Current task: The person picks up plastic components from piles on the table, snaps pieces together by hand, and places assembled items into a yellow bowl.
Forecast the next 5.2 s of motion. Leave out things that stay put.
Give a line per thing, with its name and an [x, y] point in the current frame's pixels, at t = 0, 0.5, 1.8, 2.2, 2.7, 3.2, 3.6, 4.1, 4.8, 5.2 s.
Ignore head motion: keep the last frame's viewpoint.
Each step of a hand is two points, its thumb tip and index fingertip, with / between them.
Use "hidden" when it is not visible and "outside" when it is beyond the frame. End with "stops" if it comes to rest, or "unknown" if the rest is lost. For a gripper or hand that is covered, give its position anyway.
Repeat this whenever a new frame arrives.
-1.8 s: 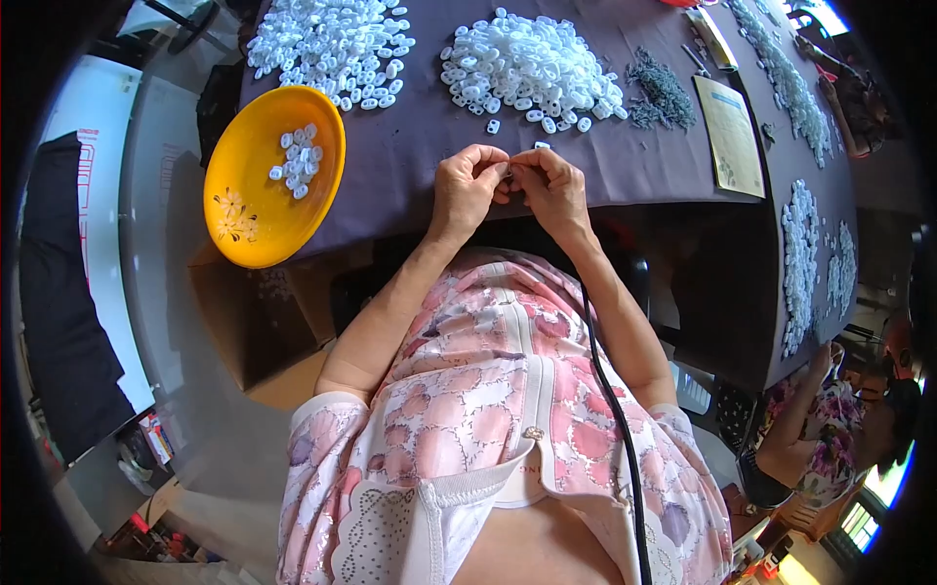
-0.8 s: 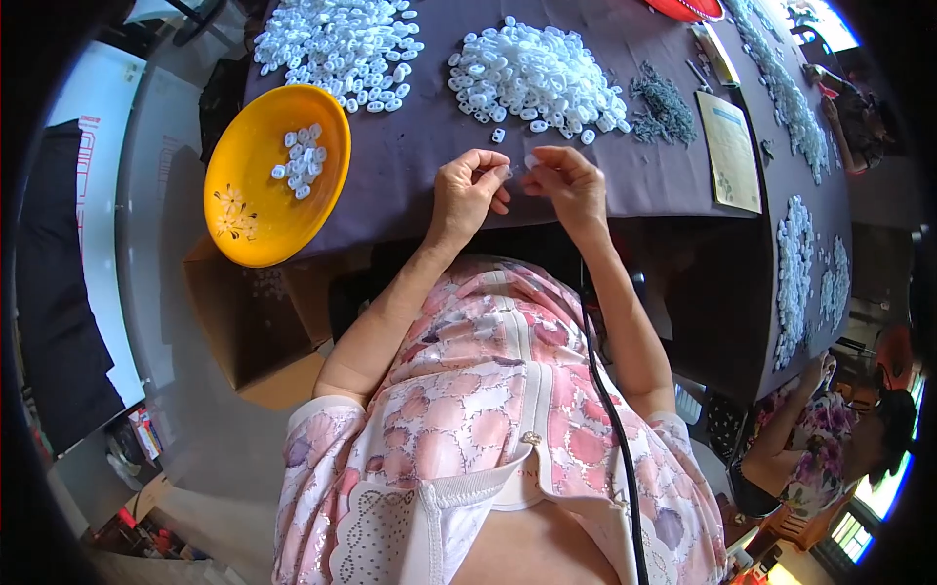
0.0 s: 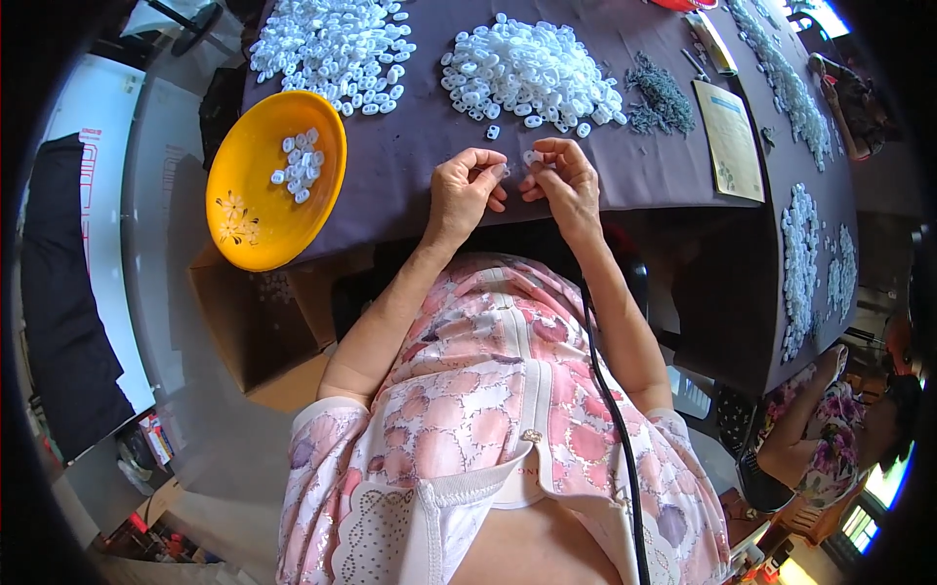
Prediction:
white oval plastic shell: [530, 156] [535, 164] [518, 168] [516, 170] [514, 165] hidden hidden hidden hidden hidden
right hand: [535, 163]/[532, 148] [545, 159]/[537, 149] [523, 169]/[519, 155] [521, 171]/[517, 162] [517, 174]/[514, 156] [519, 178]/[514, 164] [527, 185]/[521, 174] [531, 180]/[526, 175] [530, 187]/[523, 177] [524, 187]/[518, 179]

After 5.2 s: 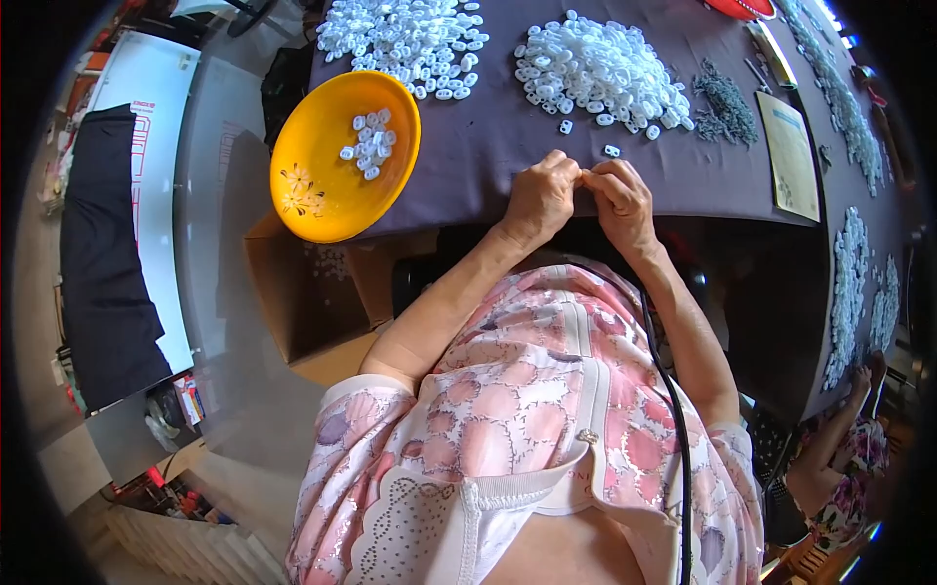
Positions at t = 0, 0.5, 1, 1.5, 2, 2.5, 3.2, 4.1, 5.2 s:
right hand: [593, 183]/[588, 175] [584, 189]/[588, 161] [584, 189]/[586, 163] [575, 189]/[584, 168] [579, 187]/[584, 173] [579, 192]/[586, 167] [575, 187]/[584, 167] [585, 187]/[586, 162] [588, 172]/[582, 162]

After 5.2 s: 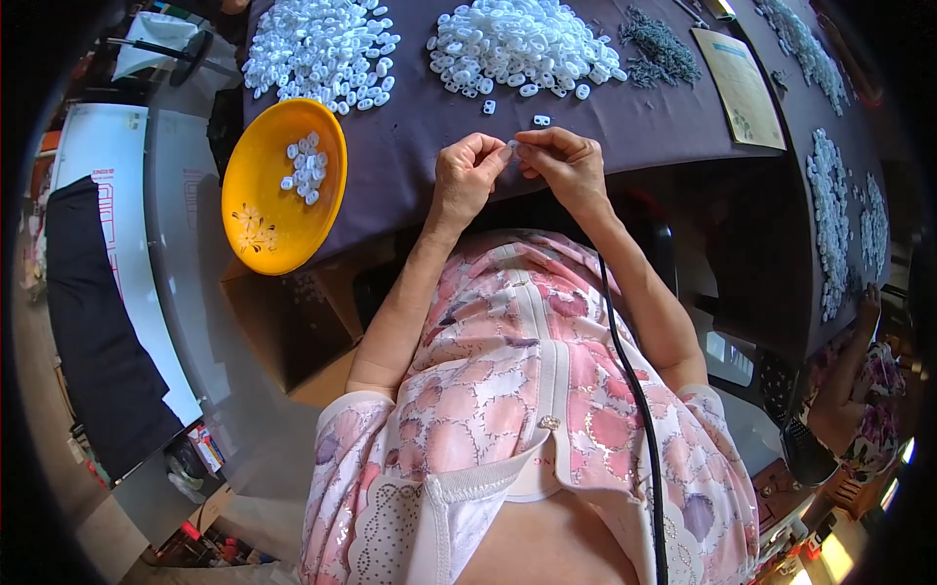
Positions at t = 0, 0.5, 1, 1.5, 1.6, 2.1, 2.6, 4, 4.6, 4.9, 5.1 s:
white plastic shell with metal pin: [509, 151] [509, 143] [507, 147] [506, 148] [507, 146] [411, 147] [298, 162] hidden hidden hidden hidden
white oval plastic shell: [512, 146] [511, 139] [508, 144] [507, 147] [509, 144] [414, 144] [298, 160] hidden hidden hidden hidden
white two-hole plastic shell: [542, 120] [542, 120] [542, 120] [542, 120] [542, 120] [542, 120] [542, 120] [532, 126] [529, 140] stops
left hand: [509, 149]/[507, 156] [506, 142]/[509, 153] [497, 136]/[501, 147] [496, 138]/[502, 149] [498, 136]/[504, 147] [396, 140]/[403, 147] [298, 163]/[300, 174] [529, 123]/[528, 130] [529, 137]/[535, 139] [526, 135]/[527, 136] [519, 125]/[524, 127]
right hand: [521, 148]/[514, 139] [524, 138]/[519, 130] [514, 159]/[513, 138] [505, 162]/[506, 137] [506, 161]/[508, 137] [582, 133]/[577, 121] [649, 104]/[653, 104] [562, 131]/[560, 127] [548, 138]/[549, 132] [540, 144]/[540, 141] [536, 128]/[538, 129]

